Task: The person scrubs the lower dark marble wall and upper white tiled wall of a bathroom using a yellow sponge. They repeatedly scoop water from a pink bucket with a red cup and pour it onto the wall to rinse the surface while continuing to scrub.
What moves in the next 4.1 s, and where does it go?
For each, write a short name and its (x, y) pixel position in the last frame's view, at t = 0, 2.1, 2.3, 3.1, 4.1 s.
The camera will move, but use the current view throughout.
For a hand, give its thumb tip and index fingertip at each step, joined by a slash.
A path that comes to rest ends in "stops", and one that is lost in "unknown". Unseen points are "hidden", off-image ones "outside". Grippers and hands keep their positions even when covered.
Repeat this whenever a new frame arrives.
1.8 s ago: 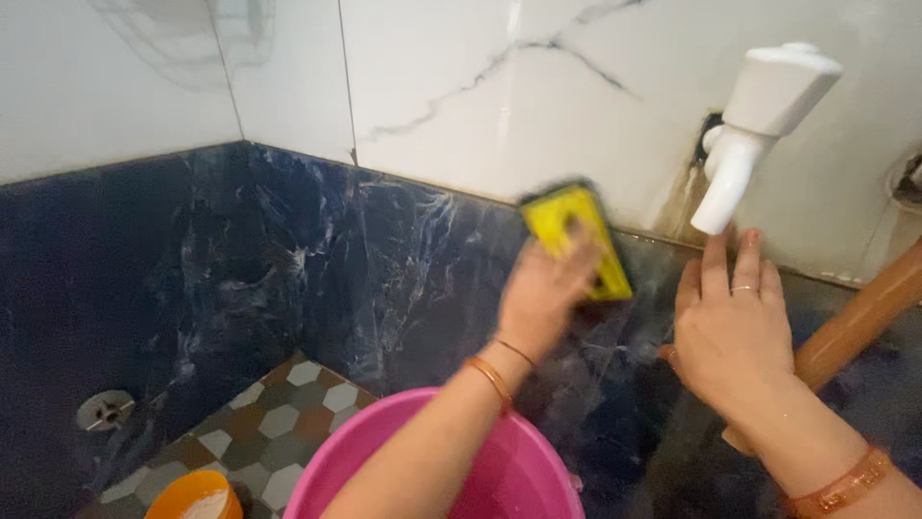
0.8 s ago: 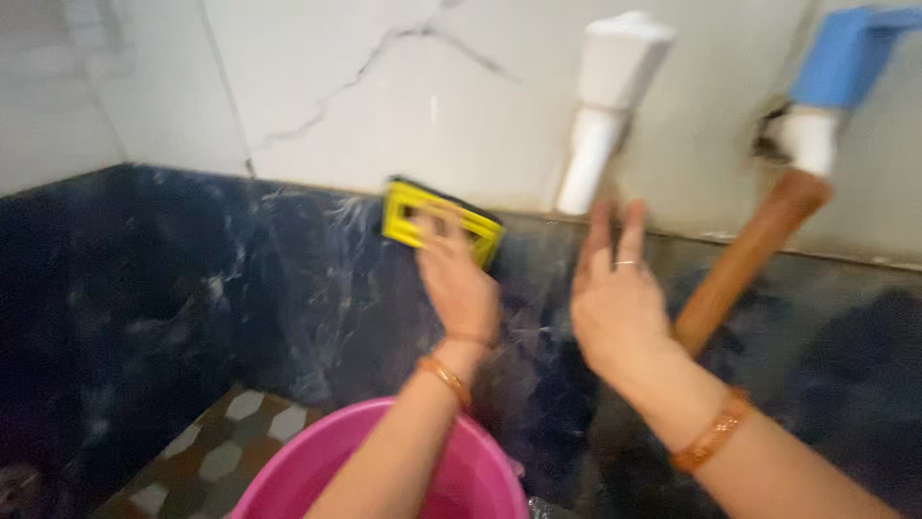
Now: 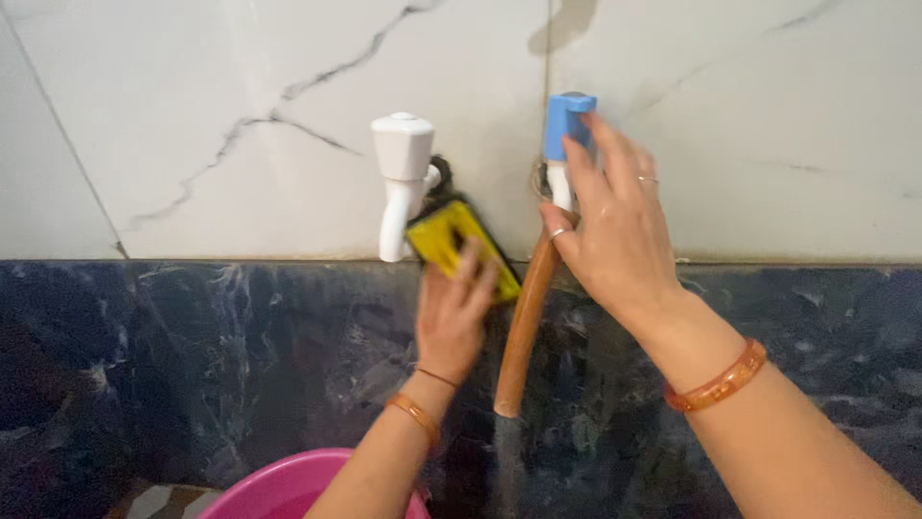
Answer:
yellow scrubber with black pad: (462, 252) (627, 456) (569, 384) (389, 298) (169, 290)
blue tap handle: (571, 125) hidden hidden (537, 140) (537, 140)
left hand: (487, 302)/(495, 269) (587, 509)/(603, 501) (536, 426)/(568, 424) (383, 312)/(390, 282) (146, 286)/(138, 283)

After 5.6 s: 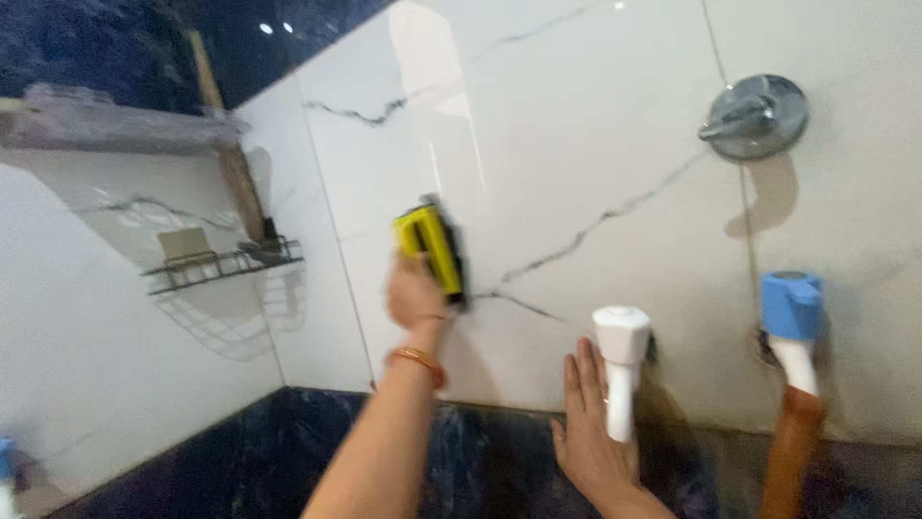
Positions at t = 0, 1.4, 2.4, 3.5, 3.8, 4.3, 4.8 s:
yellow scrubber with black pad: (431, 254) (423, 374) (460, 398) (414, 387) (433, 492) (468, 428) (507, 517)
left hand: (421, 252)/(413, 259) (414, 392)/(405, 381) (446, 423)/(443, 400) (413, 405)/(394, 397) (424, 495)/(416, 501) (467, 455)/(456, 437) outside
right hand: (551, 423)/(571, 350) (540, 432)/(545, 364) (544, 458)/(537, 375) outside/(457, 508) outside outside outside

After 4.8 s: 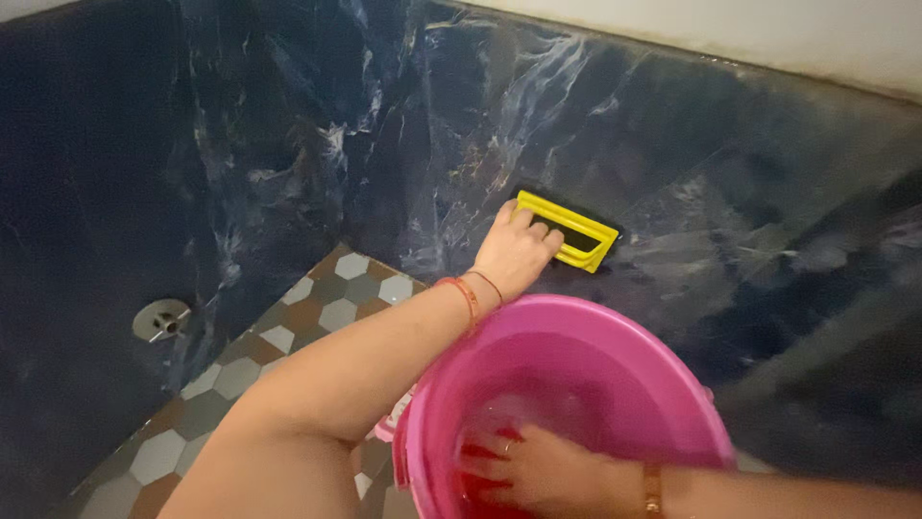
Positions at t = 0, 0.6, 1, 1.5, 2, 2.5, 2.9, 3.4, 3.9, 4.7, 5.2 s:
yellow scrubber with black pad: (565, 231) (554, 246) (535, 223) (536, 158) outside (556, 10) (647, 3) (642, 8) outside (724, 55) outside
red plastic mug: (493, 471) (531, 427) (557, 439) outside (676, 321) outside (606, 308) (499, 279) (537, 311) (556, 300) (554, 294)
left hand: (546, 249)/(548, 243) (550, 277)/(540, 265) (535, 250)/(520, 238) (539, 195)/(519, 173) (612, 51)/outside (599, 56)/(596, 23) (626, 55)/outside (619, 68)/outside outside (691, 99)/(742, 27) outside
right hand: (522, 505)/(487, 494) (546, 448)/(564, 437) (578, 433)/(605, 421) outside (658, 251)/(694, 248) outside (604, 265)/(640, 264) (541, 256)/(553, 277) (577, 283)/(581, 285) (608, 270)/(597, 281) (613, 268)/(590, 277)

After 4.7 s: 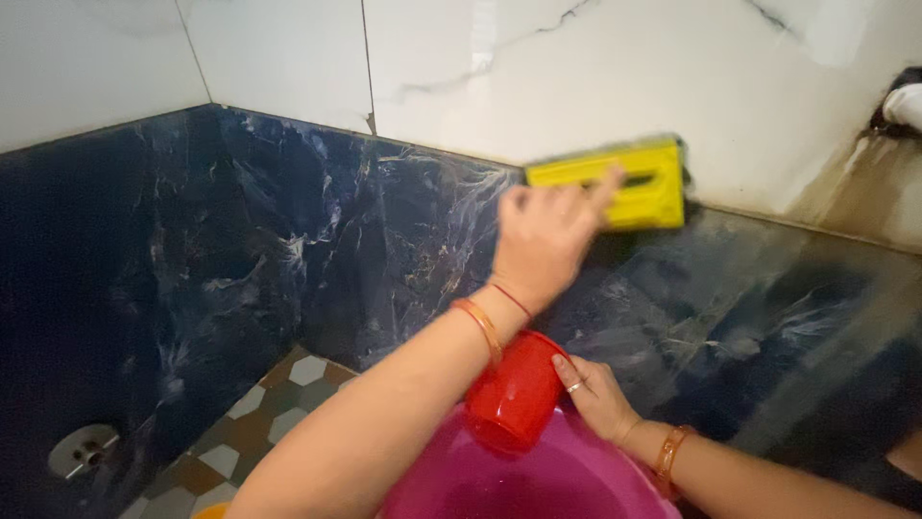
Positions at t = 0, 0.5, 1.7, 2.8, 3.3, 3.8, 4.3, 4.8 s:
yellow scrubber with black pad: (608, 186) (553, 82) (629, 156) hidden (637, 156) (622, 151) (627, 190) (492, 106)
red plastic mug: (514, 391) (512, 384) (495, 501) (505, 515) (516, 506) (555, 465) (636, 368) (643, 344)
left hand: (592, 217)/(614, 168) (532, 117)/(525, 49) (606, 187)/(635, 128) unknown
right hand: (557, 358)/(551, 368) (561, 356)/(543, 365) outside/(518, 495) outside/(535, 507) outside (617, 518)/(595, 495) (678, 430)/(666, 393) (677, 404)/(667, 355)

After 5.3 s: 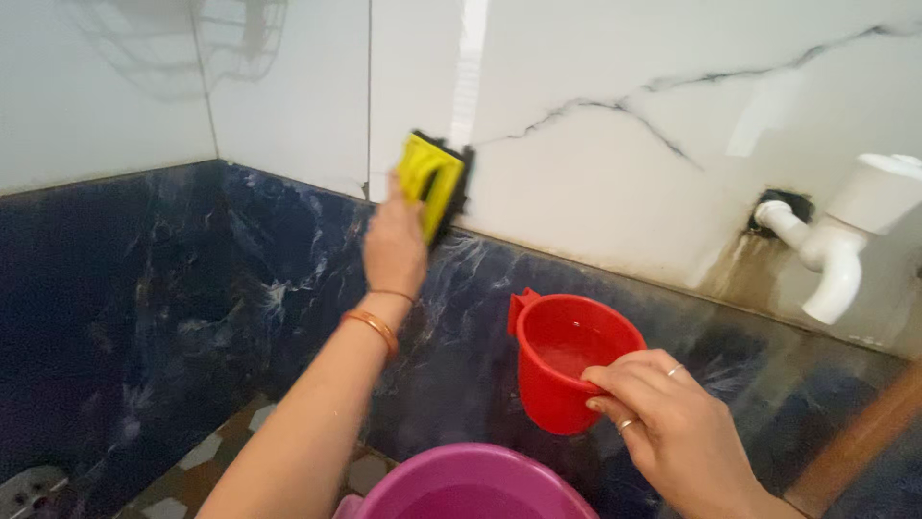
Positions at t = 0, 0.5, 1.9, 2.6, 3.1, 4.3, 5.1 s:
yellow scrubber with black pad: (431, 187) (408, 213) (402, 211) (498, 175) (482, 109) (592, 45) (394, 164)
red plastic mug: (575, 362) (561, 330) (562, 229) (591, 234) (608, 246) (582, 263) (486, 256)
left hand: (422, 210)/(400, 169) (399, 227)/(368, 201) (388, 223)/(363, 196) (465, 198)/(452, 156) (463, 120)/(449, 69) (542, 62)/outside (380, 177)/(357, 148)
right hand: (595, 407)/(595, 374) (582, 361)/(581, 327) (587, 232)/(589, 198) (605, 236)/(590, 198) (611, 243)/(599, 206) (593, 260)/(584, 227) (507, 262)/(506, 228)

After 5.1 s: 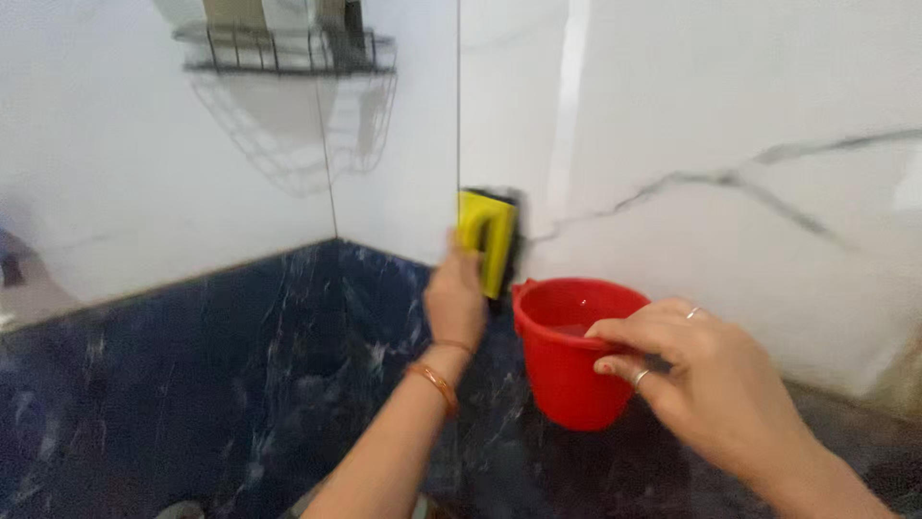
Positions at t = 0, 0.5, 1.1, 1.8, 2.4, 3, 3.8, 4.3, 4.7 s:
yellow scrubber with black pad: (488, 244) (498, 302) (498, 335) (430, 322) (430, 259) (392, 236) (414, 303) (433, 313) (429, 272)
red plastic mug: (581, 353) (519, 365) (554, 381) (476, 362) (507, 417) (430, 257) (472, 420) (479, 426) (471, 430)
left hand: (475, 256)/(455, 229) (473, 333)/(461, 298) (492, 348)/(479, 342) (457, 348)/(442, 344) (419, 279)/(398, 250) (386, 253)/(362, 229) (412, 315)/(386, 297) (439, 328)/(406, 307) (430, 296)/(398, 268)
right hand: (605, 363)/(603, 324) (551, 386)/(546, 352) (590, 407)/(584, 368) (495, 370)/(487, 336) (531, 429)/(526, 401) (451, 246)/(451, 225) (478, 448)/(480, 433) (480, 447)/(483, 434) (473, 450)/(474, 438)

